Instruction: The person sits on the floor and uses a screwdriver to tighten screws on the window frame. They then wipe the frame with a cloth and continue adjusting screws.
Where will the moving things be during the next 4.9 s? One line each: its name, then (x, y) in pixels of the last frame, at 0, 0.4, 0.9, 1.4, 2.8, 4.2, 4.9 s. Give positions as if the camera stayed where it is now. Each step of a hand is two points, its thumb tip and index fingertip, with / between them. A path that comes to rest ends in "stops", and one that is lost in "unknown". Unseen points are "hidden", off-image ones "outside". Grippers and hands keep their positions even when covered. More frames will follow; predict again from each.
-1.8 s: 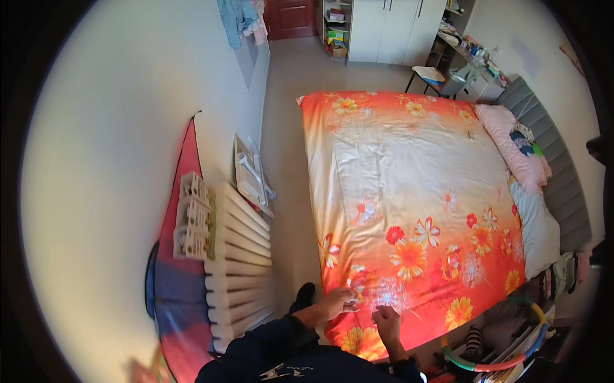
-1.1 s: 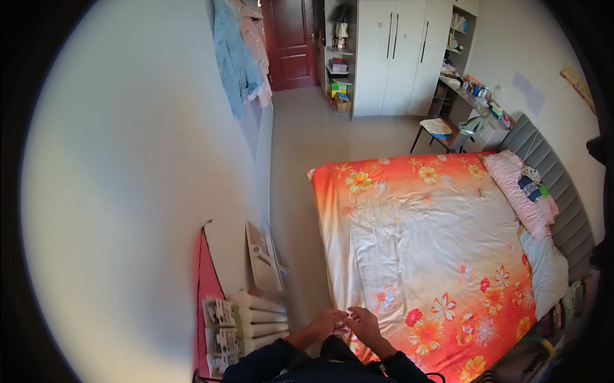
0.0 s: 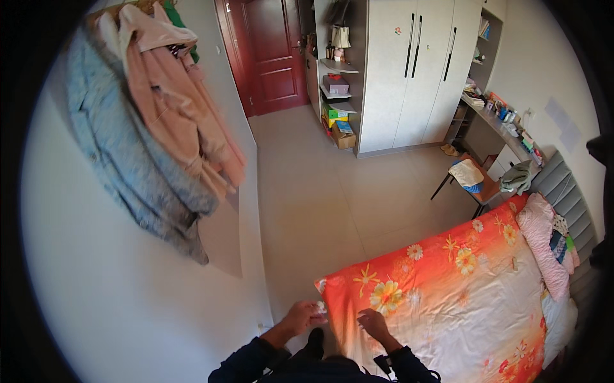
screwdriver: hidden hidden (347, 60) (347, 60) hidden (363, 198) (335, 351)
small crumpled white wipe: (320, 307) (317, 228) (308, 161) (348, 118) (320, 99) (369, 204) (329, 339)
left hand: (319, 306)/(323, 306) (315, 226)/(318, 226) (306, 159)/(306, 160) (347, 117)/(348, 118) (320, 99)/(321, 99) (376, 204)/(372, 211) (334, 338)/(327, 341)
right hand: (359, 319)/(360, 314) (380, 283)/(380, 282) (354, 147)/(355, 148) (368, 99)/(370, 98) (351, 74)/(354, 75) (356, 202)/(357, 209) (327, 339)/(326, 342)

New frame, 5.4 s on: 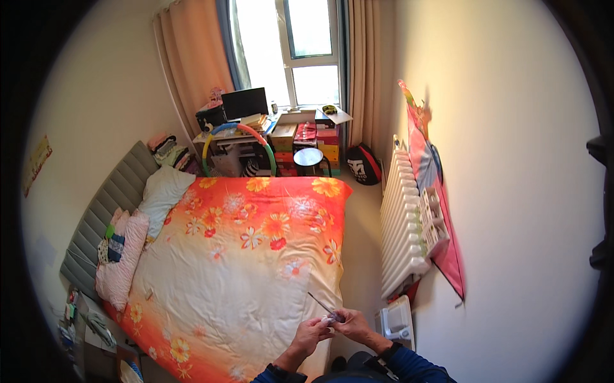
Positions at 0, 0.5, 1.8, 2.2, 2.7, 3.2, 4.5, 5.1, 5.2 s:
screwdriver: (326, 309) (346, 175) (329, 112) (323, 104) (322, 79) (316, 68) (304, 64) hidden hidden
small crumpled white wipe: (326, 320) (329, 217) (329, 144) (328, 131) (316, 120) (308, 120) (283, 109) (290, 96) (292, 94)
hinged glass window sash: (310, 29) (310, 29) (310, 29) (310, 29) (310, 29) (310, 29) (295, 35) (331, 33) (335, 32)
left hand: (325, 320)/(330, 320) (332, 218)/(331, 218) (329, 142)/(332, 144) (327, 129)/(330, 131) (317, 119)/(318, 120) (308, 120)/(309, 121) (282, 109)/(283, 109) (290, 95)/(291, 97) (291, 93)/(293, 95)
right hand: (329, 322)/(331, 319) (335, 211)/(335, 214) (331, 139)/(332, 142) (328, 126)/(329, 128) (322, 99)/(322, 100) (314, 79)/(310, 81) (303, 68)/(301, 69) (320, 76)/(317, 76) (324, 78)/(321, 78)

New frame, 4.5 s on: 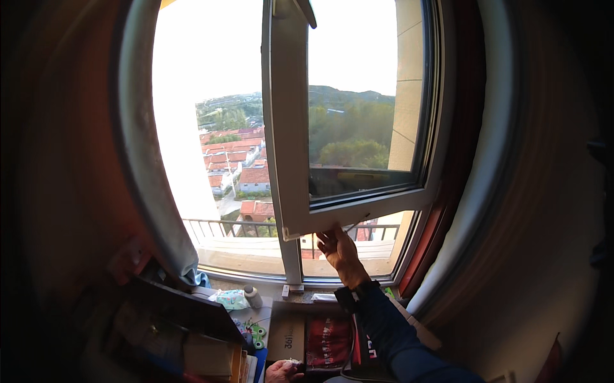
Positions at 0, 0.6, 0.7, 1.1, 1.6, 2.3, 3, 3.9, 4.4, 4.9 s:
screwdriver: (351, 227) hidden hidden hidden (403, 306) (380, 203) (371, 197) stops
small crumpled white wipe: (291, 363) (308, 327) (312, 324) (333, 301) (341, 222) (362, 187) (353, 188) stops
hinged glass window sash: (357, 110) (483, 136) (485, 135) (503, 193) (519, 212) stops
left hand: (288, 362)/(292, 363) (305, 325)/(309, 327) (311, 323)/(315, 325) (333, 301)/(336, 302) (344, 224)/(344, 223) (362, 191)/(358, 189) (353, 187)/(350, 190) stops
right hand: (338, 222)/(330, 224) (415, 295)/(408, 297) (427, 307)/(422, 308) (468, 310)/(466, 308) (406, 307)/(403, 304) (384, 214)/(385, 205) (376, 202)/(371, 196) (380, 199)/(376, 195) (380, 196)/(379, 192) (380, 193)/(378, 191)

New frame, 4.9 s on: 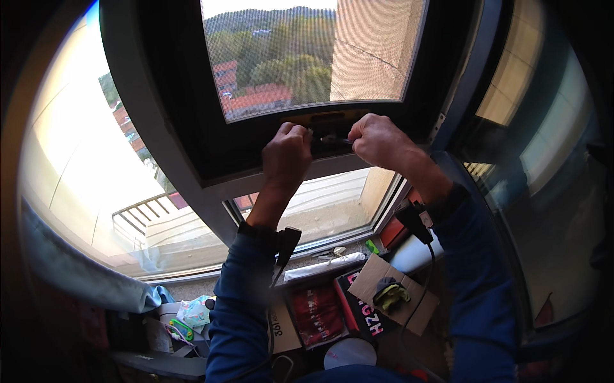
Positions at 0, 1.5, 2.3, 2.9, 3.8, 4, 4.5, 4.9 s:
right hand: (360, 144)/(354, 137) (362, 149)/(354, 145) (359, 149)/(354, 140) (361, 153)/(352, 147) (356, 148)/(348, 146) (356, 150)/(350, 145) stops

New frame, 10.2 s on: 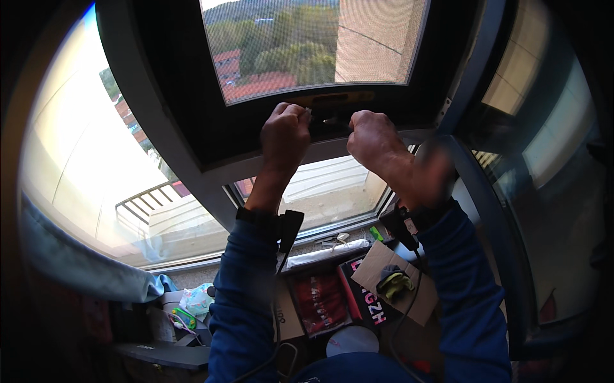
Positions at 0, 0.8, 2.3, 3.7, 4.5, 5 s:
screwdriver: (345, 124) (352, 126) (358, 126) (353, 128) stops
right hand: (353, 136)/(354, 132) (370, 132)/(362, 125) (371, 134)/(363, 126) (368, 133)/(360, 125) stops

